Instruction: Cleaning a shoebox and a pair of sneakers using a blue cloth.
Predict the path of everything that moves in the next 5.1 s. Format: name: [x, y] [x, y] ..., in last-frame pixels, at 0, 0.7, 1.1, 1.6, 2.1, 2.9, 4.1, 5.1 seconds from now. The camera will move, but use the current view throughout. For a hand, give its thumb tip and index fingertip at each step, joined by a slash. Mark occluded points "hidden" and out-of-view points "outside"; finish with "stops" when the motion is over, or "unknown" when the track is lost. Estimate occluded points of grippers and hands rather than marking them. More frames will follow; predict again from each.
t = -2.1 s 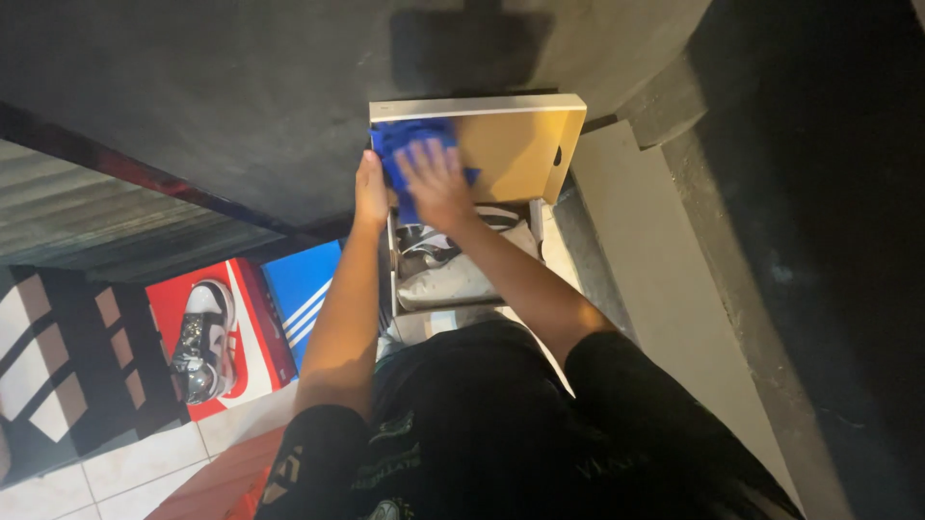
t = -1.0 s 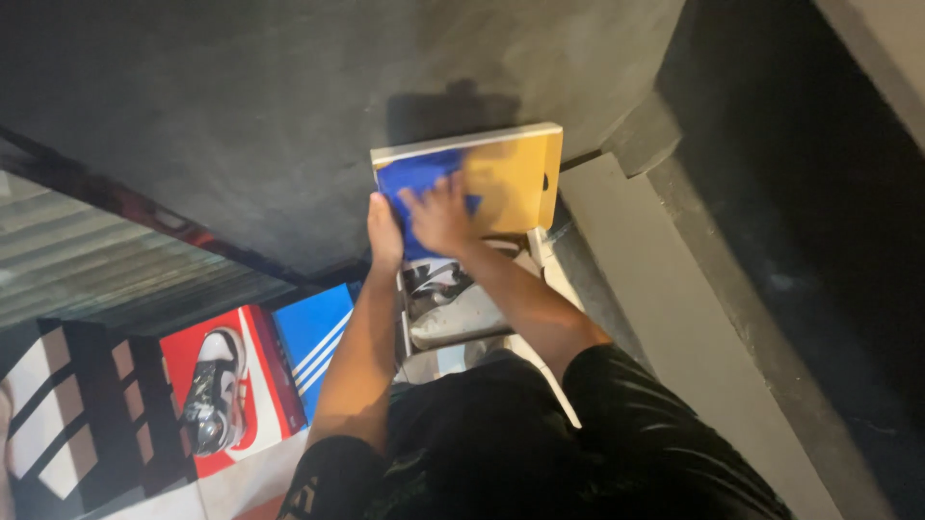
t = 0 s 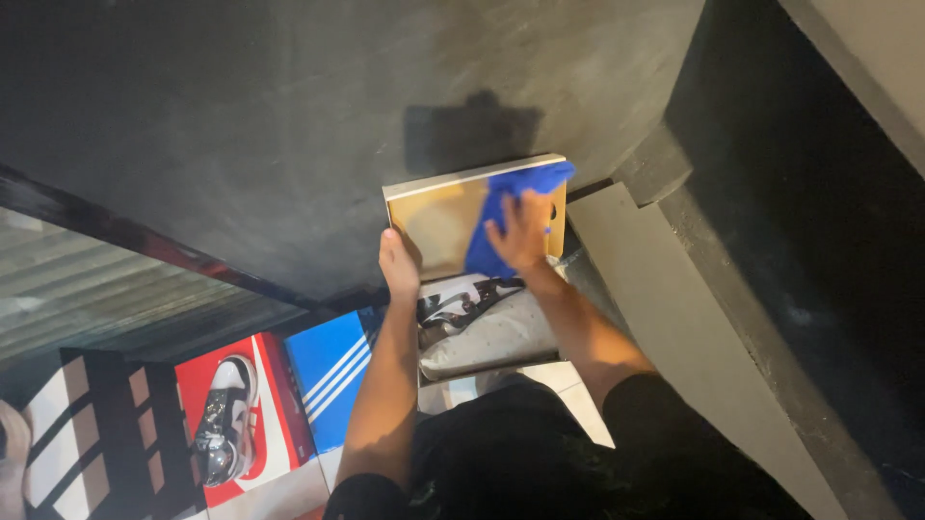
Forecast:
blue cloth: [512, 209] [517, 212] [428, 231] [477, 222] [506, 219] [501, 218] [408, 244] [508, 229]
white Jordan shoebox with hinged lid: [480, 269] [481, 272] [485, 269] [478, 274] [473, 278] [472, 276] [468, 278] [469, 285]
left hand: [388, 229]/[393, 227] [390, 229]/[395, 230] [390, 229]/[396, 224] [383, 234]/[392, 228] [373, 233]/[380, 229] [372, 235]/[377, 233] [368, 238]/[374, 234] [371, 244]/[375, 243]
right hand: [482, 224]/[491, 194] [490, 220]/[502, 197] [416, 253]/[408, 231] [455, 230]/[468, 205] [490, 224]/[503, 194] [481, 225]/[491, 195] [405, 259]/[397, 239] [495, 233]/[503, 213]

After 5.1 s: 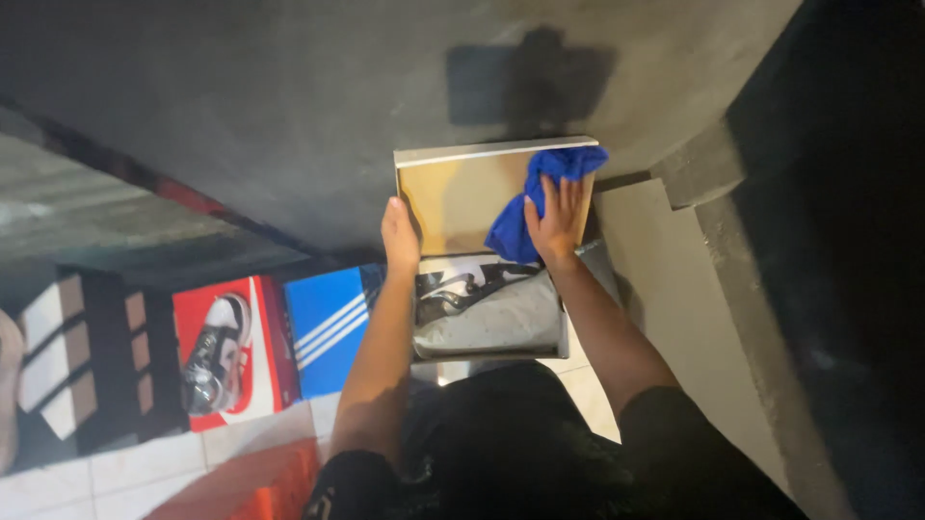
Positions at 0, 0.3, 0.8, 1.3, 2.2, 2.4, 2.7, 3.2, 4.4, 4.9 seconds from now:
blue cloth: [538, 198] [553, 249] [548, 251] [545, 265] [567, 266] [590, 297] [591, 375] [599, 381] [325, 398] [344, 471]
white Jordan shoebox with hinged lid: [490, 251] [478, 263] [453, 265] [453, 266] [475, 269] [487, 268] [501, 288] [478, 306] stops
black and white plastic-wrapped Jordan sneaker: [471, 286] [471, 286] [443, 299] [448, 296] [457, 313] [459, 348] [400, 391] [380, 345] outside outside
left hand: [394, 197]/[397, 197] [375, 219]/[377, 214] [452, 304]/[441, 273] [450, 312]/[438, 267] [463, 302]/[451, 269] [436, 335]/[432, 298] [364, 360]/[384, 331] [370, 339]/[393, 316] [286, 427]/[281, 388] [255, 506]/[247, 464]
right hand: [523, 200]/[534, 180] [573, 230]/[589, 203] [564, 211]/[571, 170] [553, 231]/[555, 194] [582, 229]/[584, 205] [604, 263]/[605, 235] [595, 341]/[600, 298] [583, 360]/[587, 325] [339, 431]/[315, 338] [364, 484]/[298, 416]

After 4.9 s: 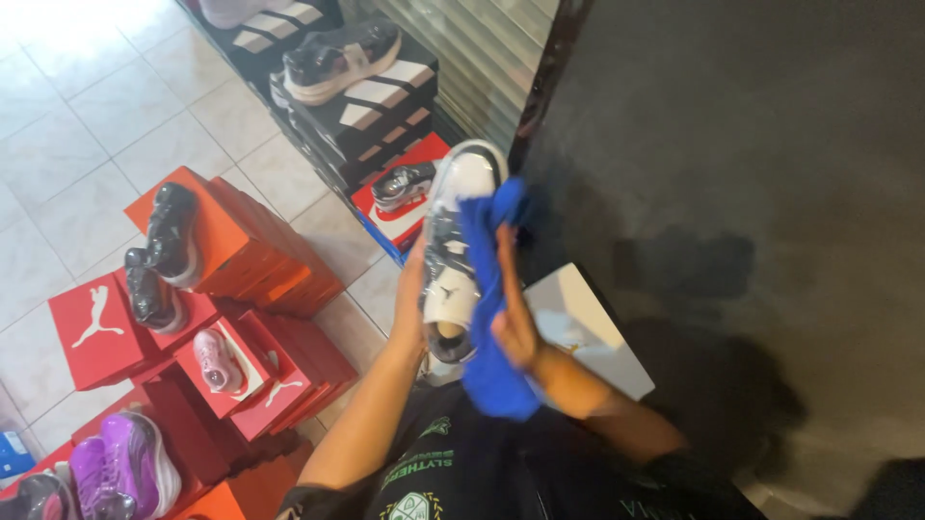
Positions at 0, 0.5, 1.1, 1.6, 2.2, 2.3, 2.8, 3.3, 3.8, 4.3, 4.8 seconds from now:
blue cloth: [493, 296] [486, 290] [551, 257] [555, 232] [555, 225] [527, 253] [526, 261] [528, 254] [566, 215] [559, 193] [574, 220]
black and white plastic-wrapped Jordan sneaker: [460, 253] [462, 228] [514, 244] [512, 251] [508, 242] [498, 215] [506, 211] [514, 201] [525, 218] stops
left hand: [427, 238]/[441, 213] [425, 221]/[434, 199] [478, 232]/[478, 203] [489, 231]/[501, 208] [489, 222]/[498, 195] [481, 202]/[489, 175] [490, 200]/[504, 175] [506, 193]/[522, 170] [520, 188]/[535, 168] [506, 187]/[522, 168] [496, 205]/[488, 171]
right hand: [502, 320]/[510, 234] [499, 298]/[506, 218] [541, 248]/[558, 211] [556, 243]/[589, 188] [559, 225]/[590, 171] [526, 255]/[553, 188] [522, 261]/[546, 205] [532, 244]/[559, 190] [560, 212]/[592, 159] [561, 186]/[574, 142] [571, 190]/[595, 145]

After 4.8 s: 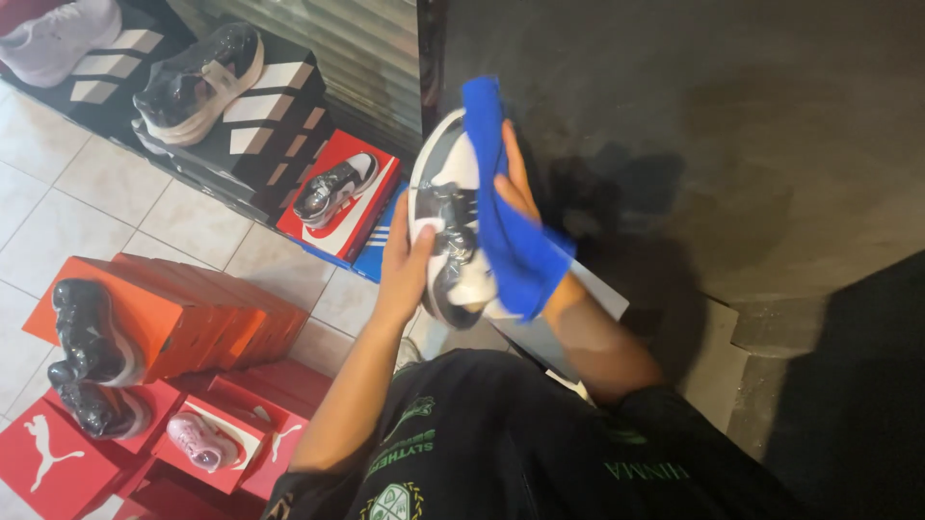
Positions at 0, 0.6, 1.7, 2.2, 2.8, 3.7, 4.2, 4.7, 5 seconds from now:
blue cloth: [504, 214] [471, 255] [496, 227] [504, 217] [502, 234] [496, 231] [494, 240] [499, 229] [489, 235]
black and white plastic-wrapped Jordan sneaker: [452, 220] [438, 236] [451, 246] [460, 243] [457, 246] [463, 259] [442, 233] [450, 228] [446, 218]
left hand: [424, 223]/[405, 189] [401, 246]/[420, 215] [445, 257]/[451, 214] [460, 253]/[460, 206] [454, 263]/[452, 227] [450, 264]/[455, 225] [425, 245]/[433, 214] [440, 242]/[439, 200] [433, 236]/[430, 200]
right hand: [490, 187]/[498, 131] [480, 268]/[471, 202] [484, 221]/[500, 152] [491, 206]/[505, 144] [489, 218]/[506, 157] [476, 254]/[451, 203] [484, 231]/[495, 163] [481, 224]/[499, 148] [485, 244]/[499, 176]

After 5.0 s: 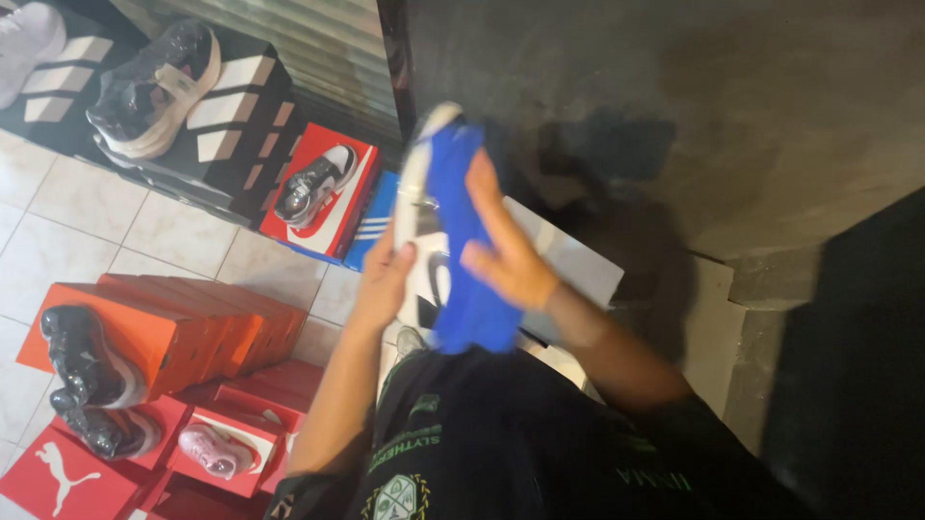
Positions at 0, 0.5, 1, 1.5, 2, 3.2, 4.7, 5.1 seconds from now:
blue cloth: [468, 238] [487, 232] [474, 237] [456, 261] [482, 271] [468, 264] [475, 247] [490, 246]
black and white plastic-wrapped Jordan sneaker: [426, 224] [448, 238] [445, 262] [434, 243] [438, 246] [436, 249] hidden [455, 272]
left hand: [414, 244]/[408, 207] [438, 252]/[431, 211] [432, 256]/[430, 223] [422, 254]/[423, 223] [423, 260]/[431, 224] [420, 247]/[420, 215] [417, 230]/[410, 194] [447, 228]/[436, 190]
right hand: [465, 248]/[471, 177] [470, 206]/[485, 139] [448, 260]/[421, 207] [456, 295]/[445, 230] [480, 268]/[490, 191] [456, 276]/[452, 208] [455, 213]/[470, 159] [470, 231]/[487, 169]

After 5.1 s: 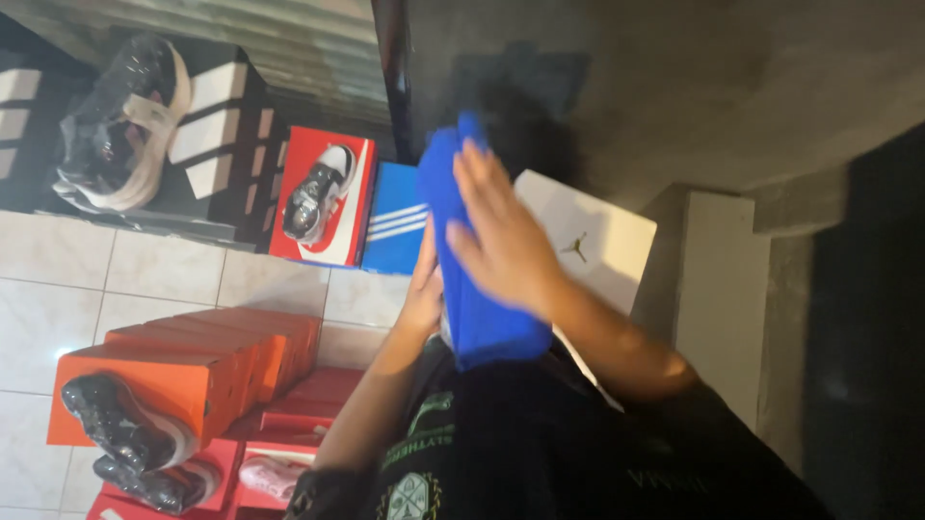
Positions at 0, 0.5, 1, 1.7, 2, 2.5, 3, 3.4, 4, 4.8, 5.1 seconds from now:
blue cloth: [474, 248] [470, 241] [462, 239] [489, 299] [501, 304] [506, 298] [494, 256] [477, 224] [473, 213] [467, 212] [496, 256]
black and white plastic-wrapped Jordan sneaker: [445, 274] [434, 235] [420, 186] [394, 187] [414, 165] [396, 202] [364, 215] [415, 179] [446, 234] [451, 250] [454, 234]
left hand: [429, 233]/[411, 194] [438, 232]/[416, 193] [443, 250]/[404, 193] [426, 261]/[351, 178] [376, 272]/[342, 171] [347, 231]/[393, 187] [350, 245]/[373, 194] [368, 247]/[399, 189] [405, 235]/[463, 207] [440, 216]/[442, 188] [441, 209]/[451, 196]
right hand: [451, 236]/[455, 169] [446, 217]/[455, 153] [441, 261]/[432, 205] [517, 273]/[520, 235] [520, 222]/[482, 188] [516, 205]/[480, 171] [477, 264]/[526, 225] [436, 292]/[427, 236] [456, 196]/[465, 127] [452, 233]/[442, 183] [486, 210]/[488, 161]

